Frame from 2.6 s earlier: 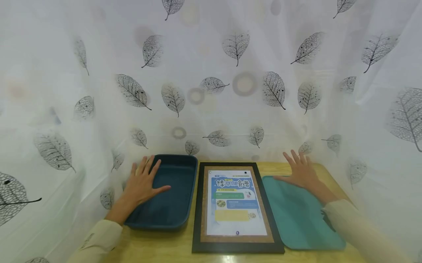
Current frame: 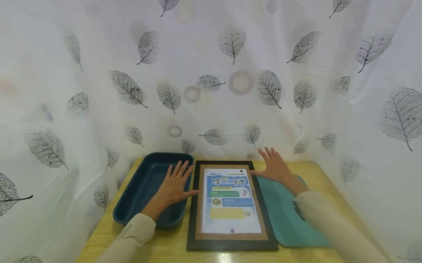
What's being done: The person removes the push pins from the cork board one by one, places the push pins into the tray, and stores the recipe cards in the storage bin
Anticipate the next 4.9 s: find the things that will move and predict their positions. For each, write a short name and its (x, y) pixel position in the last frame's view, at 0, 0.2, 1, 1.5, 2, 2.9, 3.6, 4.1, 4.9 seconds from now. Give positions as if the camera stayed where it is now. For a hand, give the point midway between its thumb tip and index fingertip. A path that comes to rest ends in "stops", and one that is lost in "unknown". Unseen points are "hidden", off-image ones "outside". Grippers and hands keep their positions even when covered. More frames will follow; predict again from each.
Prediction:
left hand: (195, 179) (198, 180) (207, 183) (210, 185) (212, 187) (217, 189) unknown

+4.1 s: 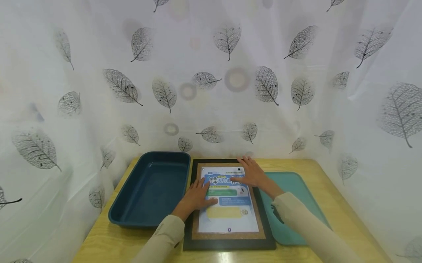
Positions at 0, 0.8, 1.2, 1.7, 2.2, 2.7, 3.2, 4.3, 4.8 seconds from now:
right hand: (234, 169) (230, 171) (227, 172) (226, 171) (223, 171) (218, 170) (216, 170) (208, 171) (204, 171)

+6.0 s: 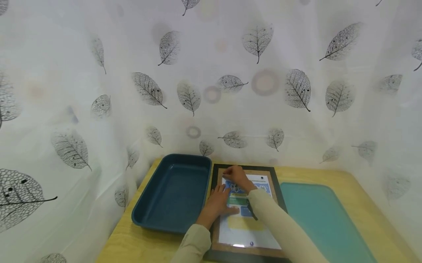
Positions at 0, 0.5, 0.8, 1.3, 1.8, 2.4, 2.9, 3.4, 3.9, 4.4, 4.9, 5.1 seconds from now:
silver push pin: (224, 175) (223, 173) (223, 173) (223, 173) (223, 173) (223, 173) (224, 172) (228, 171) (233, 169) (241, 168) (253, 168) (257, 168)
right hand: (223, 175) (223, 175) (223, 174) (223, 174) (223, 175) (223, 174) (224, 174) (227, 173) (233, 170) (241, 170) (253, 169) (257, 169)

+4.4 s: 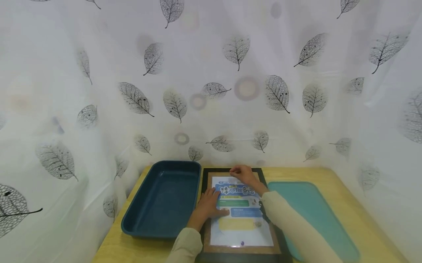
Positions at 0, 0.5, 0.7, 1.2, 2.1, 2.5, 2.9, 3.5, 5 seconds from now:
silver push pin: (230, 172) (242, 171) (246, 171) (256, 172) (271, 181) (269, 185) (269, 185) hidden hidden
right hand: (231, 174) (242, 172) (246, 172) (256, 174) (271, 182) (271, 186) (271, 187) (270, 183) (254, 180)

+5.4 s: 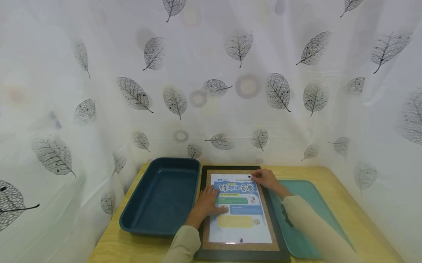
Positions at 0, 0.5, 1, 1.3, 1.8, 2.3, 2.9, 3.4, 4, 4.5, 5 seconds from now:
black push pin: (249, 176) (249, 176) (249, 176) (249, 176) (249, 176) (249, 177) (249, 177) (249, 178) (250, 180) (251, 180) (258, 180)

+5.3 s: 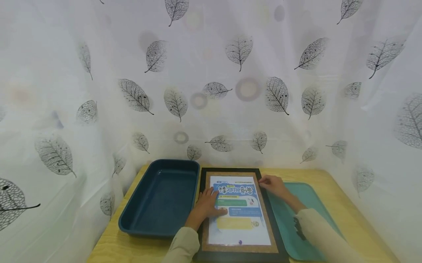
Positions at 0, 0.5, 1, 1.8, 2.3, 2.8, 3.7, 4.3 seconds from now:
black push pin: (260, 182) (267, 185) (270, 189) (271, 193) stops
right hand: (260, 184) (268, 187) (270, 191) (271, 193) (270, 193) (266, 197) (253, 208) (246, 215)

